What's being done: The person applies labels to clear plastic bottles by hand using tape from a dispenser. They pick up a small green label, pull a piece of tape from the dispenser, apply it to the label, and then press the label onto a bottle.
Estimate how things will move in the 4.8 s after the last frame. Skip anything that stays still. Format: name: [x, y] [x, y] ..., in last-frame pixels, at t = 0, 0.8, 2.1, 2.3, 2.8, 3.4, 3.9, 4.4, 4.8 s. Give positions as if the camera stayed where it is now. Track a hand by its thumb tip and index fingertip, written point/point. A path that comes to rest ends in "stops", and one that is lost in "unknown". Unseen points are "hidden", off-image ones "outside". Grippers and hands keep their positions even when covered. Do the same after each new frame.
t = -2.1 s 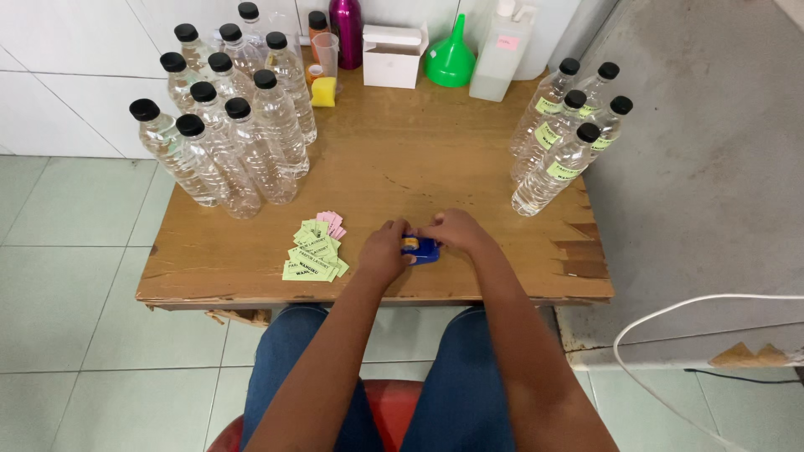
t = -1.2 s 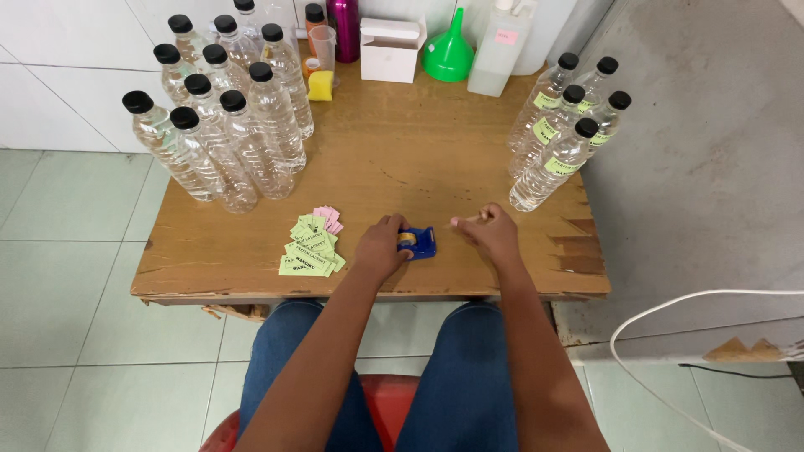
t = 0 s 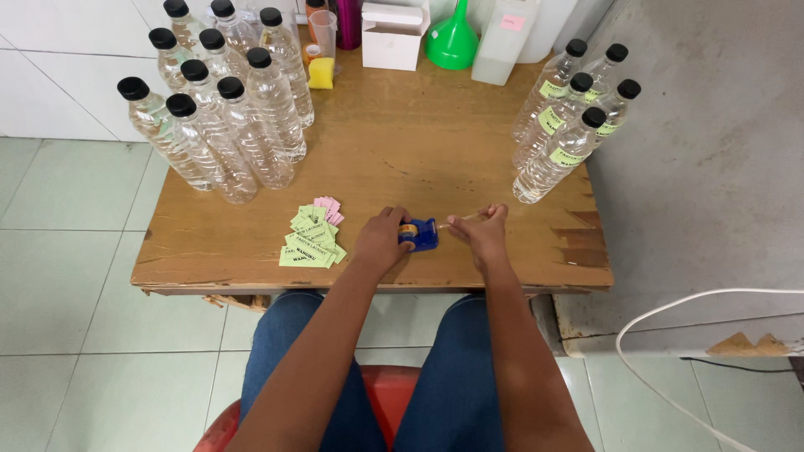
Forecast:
strip of clear tape: [462, 221] [459, 225] [472, 217] [476, 220] [451, 243] [403, 259] [388, 266] [379, 280] [376, 281]
left hand: [409, 247]/[406, 222] [410, 248]/[407, 224] [409, 249]/[406, 221] [411, 250]/[407, 213] [413, 249]/[425, 251] [380, 268]/[383, 269] [345, 263]/[348, 267] [339, 264]/[338, 266] [336, 266]/[334, 269]
right hand: [451, 218]/[490, 208] [440, 226]/[473, 213] [451, 224]/[485, 204] [453, 227]/[488, 197] [449, 259]/[481, 231] [428, 298]/[444, 263] [424, 291]/[424, 270] [420, 296]/[419, 282] [420, 303]/[416, 287]

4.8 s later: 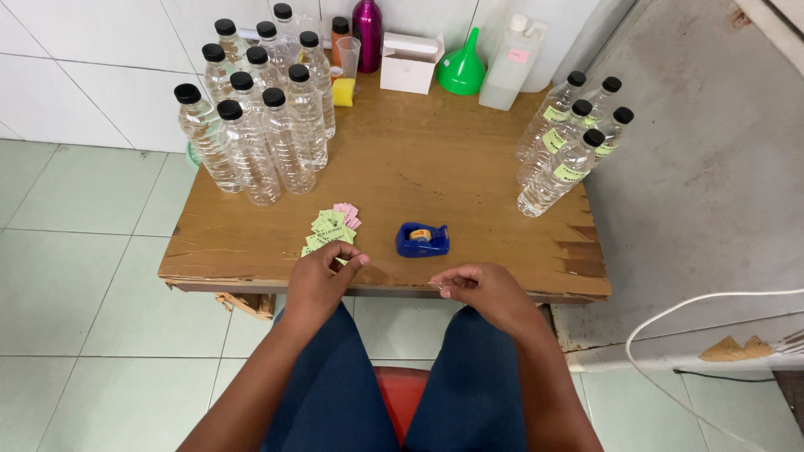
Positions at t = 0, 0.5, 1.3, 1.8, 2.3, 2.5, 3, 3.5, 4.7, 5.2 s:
strip of clear tape: [398, 272] [399, 270] [406, 263] [402, 266] [399, 271] [405, 271] [408, 267] [411, 265] [396, 259] [381, 271]
green paper label: [325, 256] [325, 256] [325, 256] [325, 256] [325, 256] [325, 256] [324, 256] [326, 257] [413, 295] [412, 282]
left hand: [363, 257]/[360, 260] [357, 255]/[354, 258] [331, 264]/[354, 245] [330, 266]/[352, 244] [329, 272]/[344, 250] [304, 261]/[305, 246] [328, 249]/[308, 234] [324, 253]/[309, 239] [396, 292]/[399, 292] [398, 280]/[407, 280]
right hand: [439, 293]/[434, 280] [438, 281]/[433, 269] [420, 268]/[422, 264] [411, 269]/[414, 264] [405, 277]/[410, 274] [412, 276]/[418, 272] [422, 273]/[425, 270] [425, 273]/[426, 269] [403, 265]/[403, 261] [389, 276]/[388, 271]

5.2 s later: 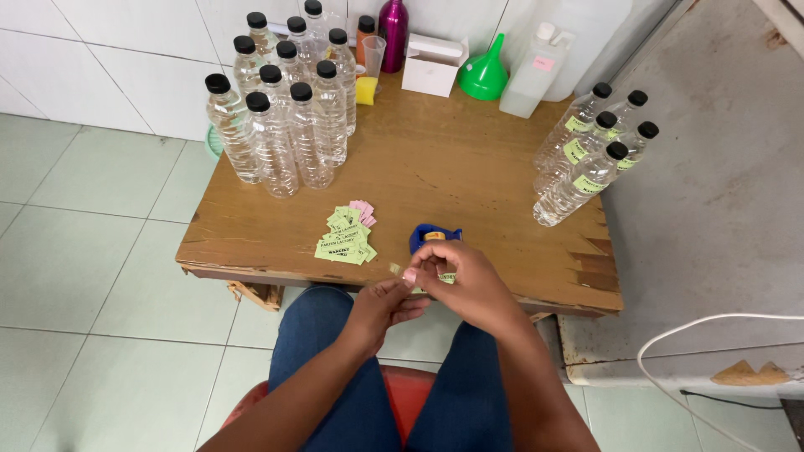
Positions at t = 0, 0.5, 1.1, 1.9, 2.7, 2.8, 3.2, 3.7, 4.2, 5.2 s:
strip of clear tape: [402, 271] [411, 267] [415, 260] [415, 260] [416, 258] [416, 259] [412, 257] [419, 254] [437, 246] [413, 250]
green paper label: [427, 284] [415, 269] [416, 266] [415, 265] [416, 265] [417, 265] [411, 263] [417, 259] [434, 252] [406, 253]
left hand: [414, 281]/[422, 282] [401, 269]/[409, 269] [395, 264]/[402, 261] [393, 264]/[401, 259] [395, 262]/[401, 258] [395, 263]/[401, 260] [390, 259]/[396, 257] [398, 261]/[406, 252] [422, 254]/[425, 244] [389, 247]/[392, 244]
right hand: [410, 277]/[409, 272] [418, 280]/[418, 280] [424, 273]/[435, 272] [426, 272]/[445, 270] [422, 268]/[447, 269] [423, 267]/[450, 270] [418, 262]/[443, 266] [428, 261]/[451, 265] [449, 253]/[469, 261] [445, 272]/[445, 260]

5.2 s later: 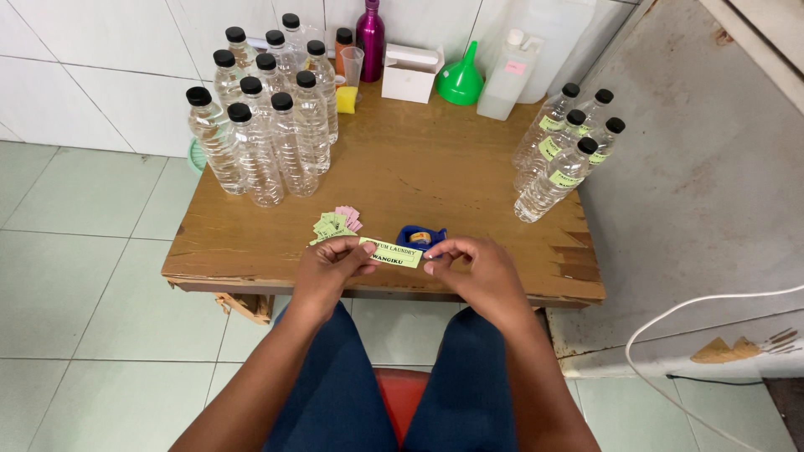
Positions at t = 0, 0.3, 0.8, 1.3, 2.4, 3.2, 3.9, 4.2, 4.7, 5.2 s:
right hand: [428, 267]/[428, 256] [428, 274]/[428, 259] [432, 279]/[430, 247] [441, 276]/[439, 247] [406, 274]/[414, 247] [423, 257]/[424, 253] [429, 268]/[442, 228] [419, 260]/[420, 225] [420, 256]/[419, 224] [397, 277]/[410, 236]

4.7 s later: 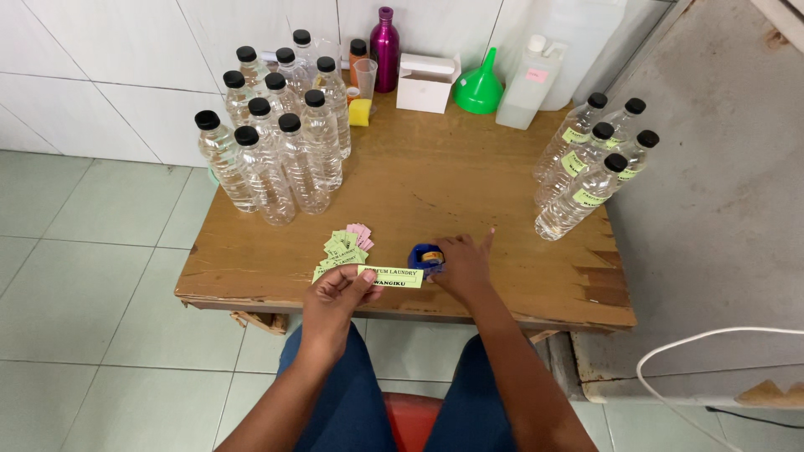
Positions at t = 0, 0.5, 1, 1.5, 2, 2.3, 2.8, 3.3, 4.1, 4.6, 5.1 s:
green paper label: [391, 276] [400, 281] [438, 311] [449, 311] [449, 319] [447, 323] [445, 328] [446, 329] [455, 325] stops
clear plastic bottle with black cap: [266, 180] [266, 180] [266, 180] [266, 180] [266, 180] [266, 179] [268, 185] [344, 246] [394, 256] stops
left hand: [371, 273]/[374, 272] [381, 278]/[383, 279] [418, 310]/[419, 308] [418, 315]/[415, 291] [290, 231]/[280, 217] [257, 152]/[242, 128] [257, 159]/[244, 140] [333, 216]/[321, 188] [405, 237]/[395, 203] [414, 242]/[399, 218] [425, 265]/[387, 207]
right hand: [433, 278]/[432, 244] [406, 304]/[420, 260] [437, 316]/[436, 306] [446, 317]/[448, 302] [449, 326]/[449, 320] [447, 329]/[448, 319] [443, 332]/[459, 350] [446, 333]/[455, 348] [456, 330]/[457, 323] stops

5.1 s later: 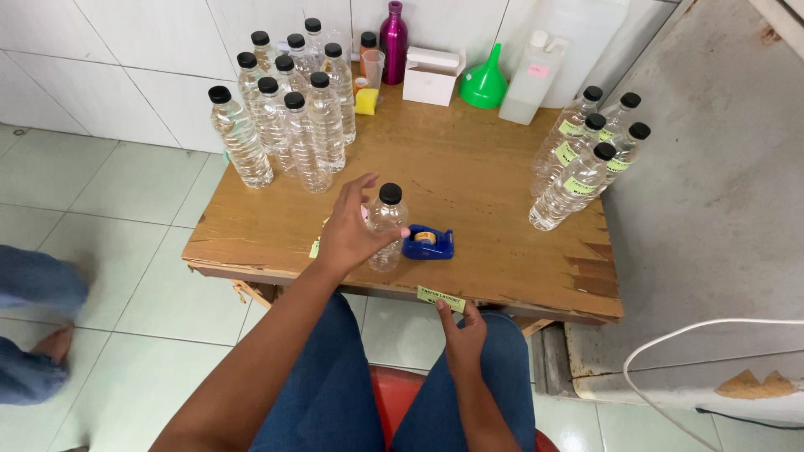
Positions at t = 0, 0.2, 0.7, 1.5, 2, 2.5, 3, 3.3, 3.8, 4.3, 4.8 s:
green paper label: [441, 299] [441, 299] [440, 298] [439, 300] [415, 302] [406, 302] [390, 279] [387, 252] [384, 234] stops
left hand: [408, 233]/[376, 177] [407, 240]/[375, 186] [389, 234]/[372, 179] [355, 239]/[321, 205] [389, 306]/[387, 289] [382, 302]/[382, 296] [369, 276]/[365, 273] [365, 248]/[360, 247] [365, 231]/[360, 230] [367, 225]/[362, 222] [368, 222]/[362, 217]
right hand: [441, 302]/[441, 297] [440, 303]/[443, 295] [439, 302]/[442, 299] [439, 303]/[441, 297] [415, 307]/[419, 295] [408, 312]/[412, 294] [416, 281]/[419, 277] [412, 256]/[415, 251] [404, 231]/[410, 230] stops

